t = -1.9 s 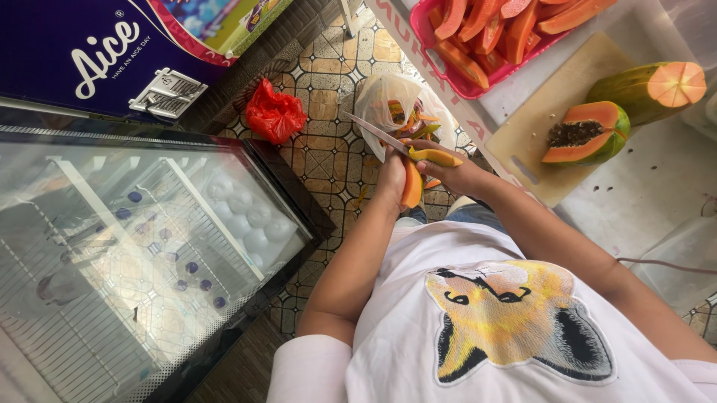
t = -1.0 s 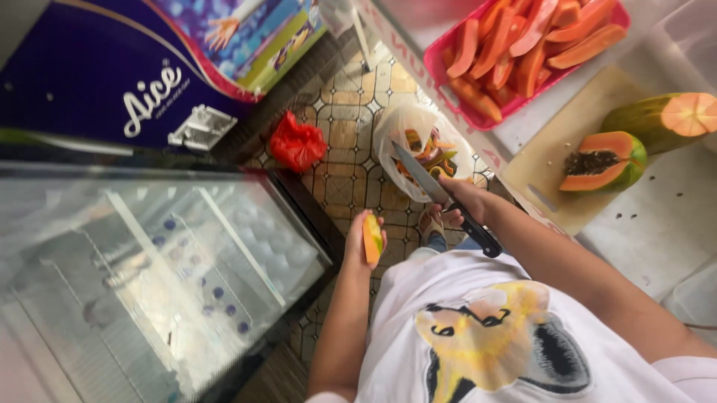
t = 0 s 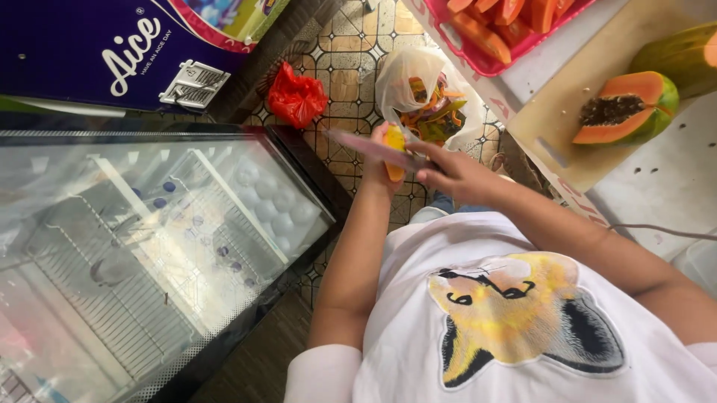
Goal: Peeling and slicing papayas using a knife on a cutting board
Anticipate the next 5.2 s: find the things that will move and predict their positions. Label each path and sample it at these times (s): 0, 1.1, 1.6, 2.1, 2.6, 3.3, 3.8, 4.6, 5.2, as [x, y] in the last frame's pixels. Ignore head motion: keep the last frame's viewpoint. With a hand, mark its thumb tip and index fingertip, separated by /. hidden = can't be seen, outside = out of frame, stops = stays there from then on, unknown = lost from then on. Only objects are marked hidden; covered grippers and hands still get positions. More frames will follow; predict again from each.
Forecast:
black-handled kitchen knife: [398, 158] [393, 168] [393, 166] [396, 152] [397, 136] [447, 150] [389, 139] [386, 160] [398, 143]
narrow papaya slice: [394, 152] [401, 156] [403, 160] [407, 169] [409, 170] [397, 175] [386, 178] [402, 172] [415, 187]
yellow-green papaya peel strip: hidden [406, 149] [409, 152] [416, 157] [419, 157] [455, 114] hidden hidden hidden
left hand: [387, 121]/[396, 125] [396, 117]/[405, 112] [391, 119]/[407, 117] [394, 120]/[417, 115] [409, 102]/[430, 103] [389, 144]/[406, 145] [370, 149]/[388, 152] [384, 133]/[401, 128] [412, 147]/[424, 144]
right hand: [417, 172]/[406, 145] [420, 185]/[411, 148] [425, 183]/[412, 148] [426, 171]/[420, 135] [428, 156]/[420, 129] [443, 136]/[440, 158] [409, 150]/[402, 136] [411, 175]/[401, 147] [423, 159]/[414, 137]

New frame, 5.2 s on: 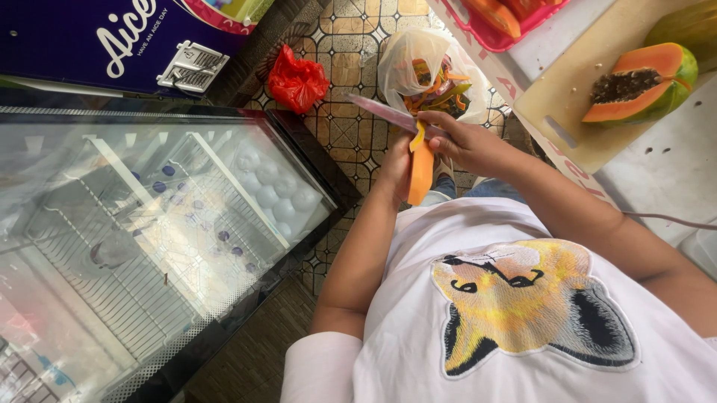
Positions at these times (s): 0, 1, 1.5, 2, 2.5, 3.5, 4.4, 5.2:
black-handled kitchen knife: [403, 120] [434, 109] [435, 94] [481, 95] [634, 132] [673, 113] [674, 99] [698, 95]
narrow papaya slice: [420, 168] [367, 191] [355, 181] outside outside outside stops
left hand: [417, 127]/[429, 123] [362, 160]/[379, 157] [349, 149]/[372, 145] outside outside outside outside [631, 126]/[584, 95]
right hand: [429, 136]/[420, 114] [434, 111]/[421, 94] [430, 95]/[438, 87] [493, 112]/[485, 94] [637, 163]/[632, 129] [669, 142]/[678, 110] [665, 129]/[683, 101] [688, 115]/[702, 88]

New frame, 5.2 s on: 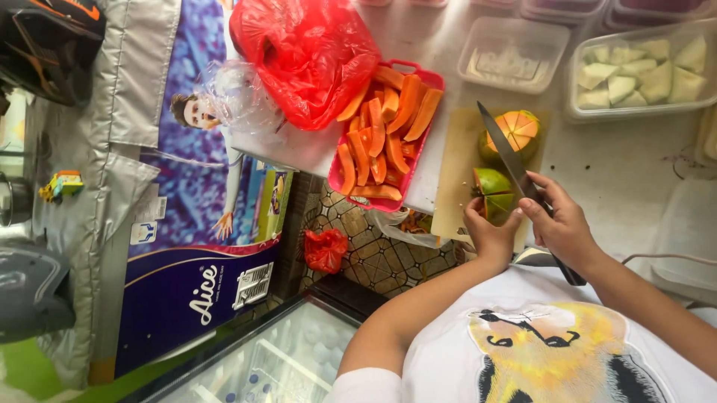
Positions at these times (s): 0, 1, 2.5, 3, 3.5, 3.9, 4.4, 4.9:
black-handled kitchen knife: [524, 186] [491, 184] [486, 190] [389, 295] [387, 302] [379, 298] [374, 287] [371, 279]
wide papaya wedge: hidden hidden [420, 245] [392, 259] [391, 265] [390, 271] [394, 275] [391, 279]
left hand: [519, 209]/[479, 200] [500, 212]/[489, 206] [387, 242]/[393, 232] [371, 254]/[384, 242] [371, 258]/[389, 249] [370, 259]/[383, 245] [374, 258]/[390, 245] [376, 259]/[393, 248]
right hand: [524, 204]/[528, 176] [492, 205]/[500, 177] [490, 221]/[495, 198] [404, 304]/[391, 278] [405, 312]/[391, 287] [405, 305]/[395, 283] [398, 294]/[389, 273] [394, 285]/[386, 267]

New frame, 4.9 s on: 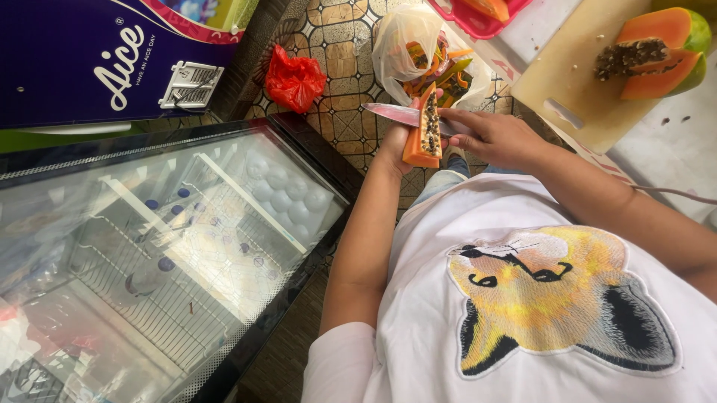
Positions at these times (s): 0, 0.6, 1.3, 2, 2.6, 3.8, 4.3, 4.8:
black-handled kitchen knife: [414, 118] [417, 113] [421, 101] [428, 107] [477, 88] [449, 109] [433, 116] [409, 110]
wide papaya wedge: [425, 130] [425, 134] [417, 140] [414, 148] [415, 140] [419, 141] [413, 157] [414, 101]
left hand: [419, 97]/[444, 91] [421, 101]/[444, 94] [424, 115]/[438, 112] [425, 131]/[437, 115] [424, 134]/[443, 100] [426, 103]/[452, 124] [426, 120]/[447, 122] [394, 75]/[406, 85]
right hand: [448, 135]/[438, 109] [451, 131]/[441, 106] [445, 121]/[439, 90] [443, 123]/[437, 96] [480, 112]/[491, 68] [464, 128]/[460, 98] [452, 129]/[444, 125] [431, 136]/[431, 114]

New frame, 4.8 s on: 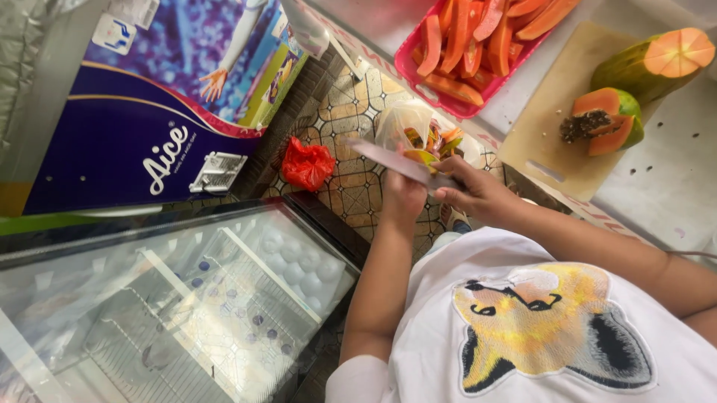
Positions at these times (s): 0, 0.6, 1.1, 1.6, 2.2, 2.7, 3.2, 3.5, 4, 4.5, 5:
black-handled kitchen knife: [417, 171] [410, 202] [410, 201] [410, 191] [412, 172] [421, 160] [445, 142] [448, 139] [459, 133] [448, 136] [406, 225]
wide papaya wedge: [419, 166] [420, 182] [427, 185] [426, 193] [425, 200] [426, 198] [377, 239] [384, 238] [401, 221] [396, 226] [397, 190]
long green papaya peel strip: hidden hidden [431, 191] [436, 190] [438, 196] [442, 190] [436, 170] hidden hidden hidden hidden
left hand: [401, 147]/[412, 154] [420, 155]/[407, 156] [429, 165]/[417, 157] [407, 161]/[414, 154] [414, 159]/[428, 152] [421, 166]/[427, 163] [363, 217]/[374, 216] [376, 215]/[382, 212] [395, 197]/[401, 194] [391, 204]/[398, 201] [388, 168]/[394, 165]
right hand: [437, 190]/[434, 173] [431, 217]/[422, 178] [434, 216]/[425, 183] [444, 207]/[426, 179] [438, 183]/[423, 164] [442, 175]/[430, 156] [448, 159]/[437, 147] [462, 157]/[435, 153] [468, 151]/[437, 135] [452, 156]/[434, 140] [418, 239]/[402, 197]

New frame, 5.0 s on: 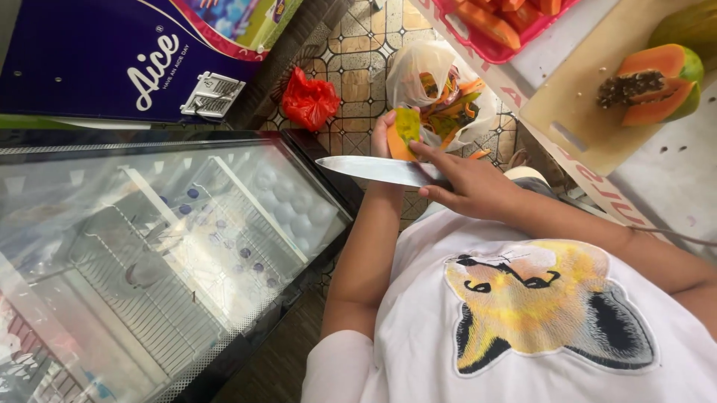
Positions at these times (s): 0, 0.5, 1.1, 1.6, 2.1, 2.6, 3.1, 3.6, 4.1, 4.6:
black-handled kitchen knife: [409, 174] [402, 156] [402, 136] [415, 122] [455, 135] [483, 125] [399, 174] [403, 153] [408, 135] [418, 122]
wide papaya wedge: [403, 137] [403, 142] [408, 153] [412, 161] [408, 166] [378, 187] [402, 157] [411, 159] [419, 165] [425, 158]
broad spotted papaya peel strip: hidden [410, 131] [417, 140] [423, 144] [454, 94] [465, 88] hidden hidden hidden hidden
left hand: [398, 110]/[404, 108] [395, 112]/[398, 99] [393, 115]/[409, 105] [402, 128]/[422, 111] [400, 140]/[417, 137] [370, 166]/[384, 155] [382, 130]/[401, 123] [390, 125]/[407, 119] [406, 124]/[424, 121] [410, 148]/[433, 112]
right hand: [421, 189]/[410, 142] [423, 177]/[417, 137] [427, 157]/[426, 119] [435, 141]/[438, 116] [453, 125]/[447, 123] [460, 95]/[458, 100] [414, 184]/[402, 153] [425, 168]/[416, 140] [431, 153]/[424, 126] [441, 141]/[436, 122]

